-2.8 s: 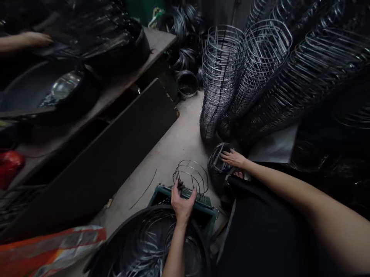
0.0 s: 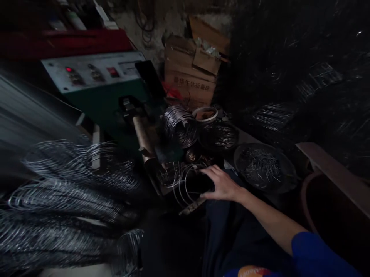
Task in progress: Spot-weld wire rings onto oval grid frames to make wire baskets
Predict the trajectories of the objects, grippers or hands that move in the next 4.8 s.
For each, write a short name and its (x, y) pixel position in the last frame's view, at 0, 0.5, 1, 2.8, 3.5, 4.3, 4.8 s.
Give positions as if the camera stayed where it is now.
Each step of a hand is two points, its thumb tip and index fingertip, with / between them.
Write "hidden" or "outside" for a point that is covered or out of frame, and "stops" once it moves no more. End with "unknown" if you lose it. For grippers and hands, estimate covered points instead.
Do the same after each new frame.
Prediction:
round wire basket frame: (193, 185) (218, 169) (222, 180) hidden (198, 218) (196, 218) (193, 222)
right hand: (201, 199)/(199, 172) (226, 179)/(227, 159) (223, 185)/(222, 167) (220, 187)/(219, 186) (222, 191)/(219, 191) (221, 177)/(220, 180) (244, 167)/(235, 173)

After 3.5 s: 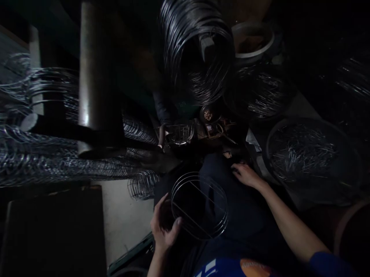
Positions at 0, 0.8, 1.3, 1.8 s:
right hand: (235, 172)/(230, 170) (239, 158)/(236, 158) (280, 157)/(261, 159) (276, 163)/(268, 162)

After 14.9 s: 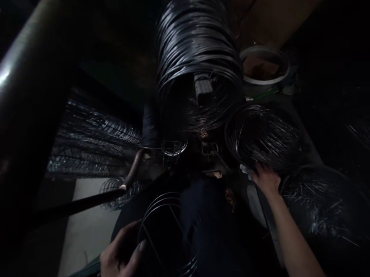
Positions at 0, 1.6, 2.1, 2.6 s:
round wire basket frame: (171, 237) outside outside outside
left hand: (143, 238)/(140, 227) outside outside outside
right hand: (250, 169)/(255, 167) (236, 164)/(237, 164) unknown

